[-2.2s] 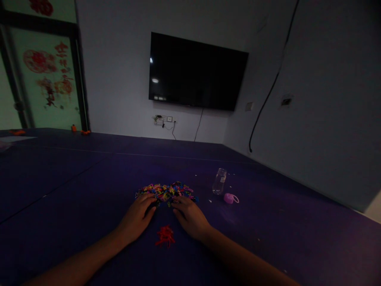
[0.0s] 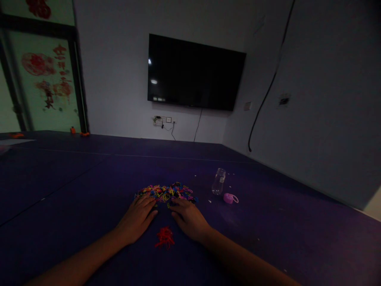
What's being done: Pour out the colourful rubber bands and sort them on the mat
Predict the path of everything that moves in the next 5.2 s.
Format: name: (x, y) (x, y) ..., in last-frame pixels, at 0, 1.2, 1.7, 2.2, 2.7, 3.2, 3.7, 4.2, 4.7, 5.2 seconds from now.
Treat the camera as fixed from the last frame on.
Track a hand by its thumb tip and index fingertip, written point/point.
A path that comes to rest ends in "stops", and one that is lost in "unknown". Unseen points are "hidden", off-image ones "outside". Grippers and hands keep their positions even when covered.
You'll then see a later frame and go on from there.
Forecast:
left hand: (156, 212)/(159, 203) (158, 213)/(165, 208) (168, 244)/(178, 249) (162, 218)/(167, 219) (158, 211)/(157, 222) (149, 202)/(152, 202) (145, 201)/(147, 192) (143, 195)/(145, 190) (143, 196)/(146, 189) (145, 200)/(152, 196)
right hand: (174, 214)/(167, 210) (174, 214)/(166, 210) (184, 204)/(176, 203) (181, 211)/(169, 206) (175, 215)/(165, 214) stops

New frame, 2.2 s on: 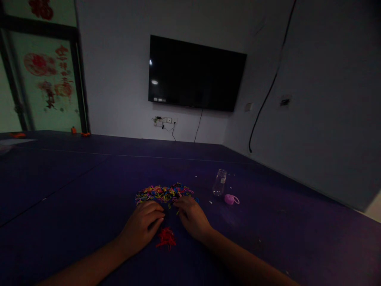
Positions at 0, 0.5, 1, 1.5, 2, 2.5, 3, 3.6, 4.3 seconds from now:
left hand: (163, 218)/(168, 220) (159, 212)/(158, 222) (150, 202)/(152, 203) (145, 201)/(147, 193) (144, 196)/(145, 190) (144, 196)/(147, 189) (145, 201)/(152, 197) (161, 229)/(171, 229) (144, 198)/(149, 196)
right hand: (181, 211)/(170, 207) (176, 216)/(166, 214) (175, 216)/(167, 216) (175, 216)/(167, 216) (175, 216)/(167, 217) (175, 216)/(166, 216) (175, 217)/(166, 216) (174, 216)/(167, 217) (166, 226)/(165, 218)

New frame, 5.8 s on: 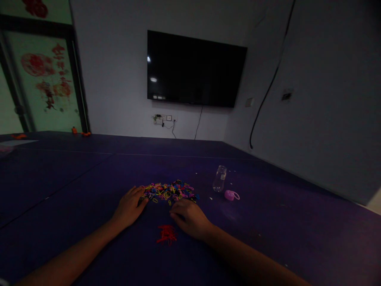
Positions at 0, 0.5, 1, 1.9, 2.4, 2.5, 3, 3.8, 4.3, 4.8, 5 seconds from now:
left hand: (147, 198)/(146, 191) (149, 200)/(151, 193) (154, 210)/(164, 206) (167, 246)/(163, 231) (167, 242)/(164, 233) (167, 242)/(162, 235) (166, 232)/(163, 224) (146, 194)/(150, 186) (146, 194)/(148, 192) stops
right hand: (172, 215)/(170, 219) (172, 215)/(170, 219) (172, 215)/(170, 219) (166, 228)/(168, 219) (168, 222)/(168, 218) stops

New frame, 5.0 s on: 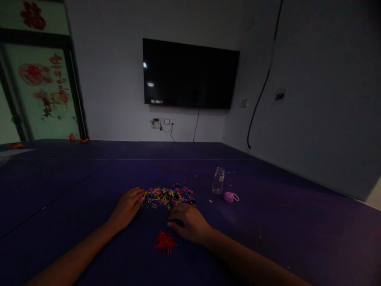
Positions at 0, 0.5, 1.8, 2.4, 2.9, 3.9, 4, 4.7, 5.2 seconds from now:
left hand: (144, 198)/(147, 195) (146, 202)/(153, 196) (157, 211)/(163, 207) (158, 200)/(165, 197) (159, 202)/(166, 199) (158, 201)/(165, 197) (158, 202)/(165, 198) (160, 204)/(167, 199) (160, 203)/(168, 200)
right hand: (168, 225)/(168, 223) (169, 225)/(167, 224) (177, 208)/(173, 209) (167, 203)/(163, 199) (166, 210)/(161, 198) (167, 207)/(163, 199) (167, 208)/(162, 198) stops

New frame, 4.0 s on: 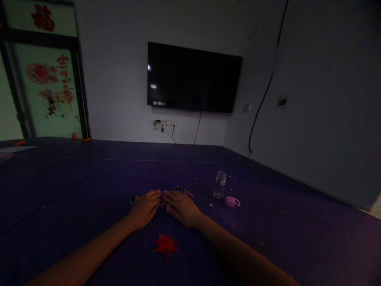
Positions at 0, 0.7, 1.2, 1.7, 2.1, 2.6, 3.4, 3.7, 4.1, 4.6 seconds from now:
left hand: (158, 204)/(165, 200) (160, 206)/(167, 201) (160, 206)/(168, 203) (159, 207)/(166, 202) (160, 206)/(165, 202) (160, 205)/(165, 200) (160, 205)/(166, 198) (161, 207)/(170, 200) (161, 206)/(165, 199) (164, 211)/(170, 206)
right hand: (167, 211)/(162, 200) (165, 214)/(163, 201) (166, 212)/(163, 201) (171, 201)/(166, 202) (190, 183)/(178, 193) (180, 194)/(172, 216) (176, 197)/(172, 199) (175, 205)/(168, 202) (181, 202)/(174, 201) (176, 204)/(168, 202)

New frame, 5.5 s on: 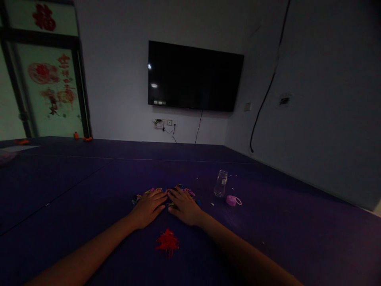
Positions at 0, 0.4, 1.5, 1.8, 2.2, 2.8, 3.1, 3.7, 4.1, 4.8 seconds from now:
right hand: (168, 209)/(167, 195) (169, 211)/(163, 203) (171, 204)/(170, 209) (167, 216)/(167, 211) (178, 201)/(176, 197) (169, 207)/(167, 205) (172, 205)/(171, 207) (171, 207)/(168, 201) stops

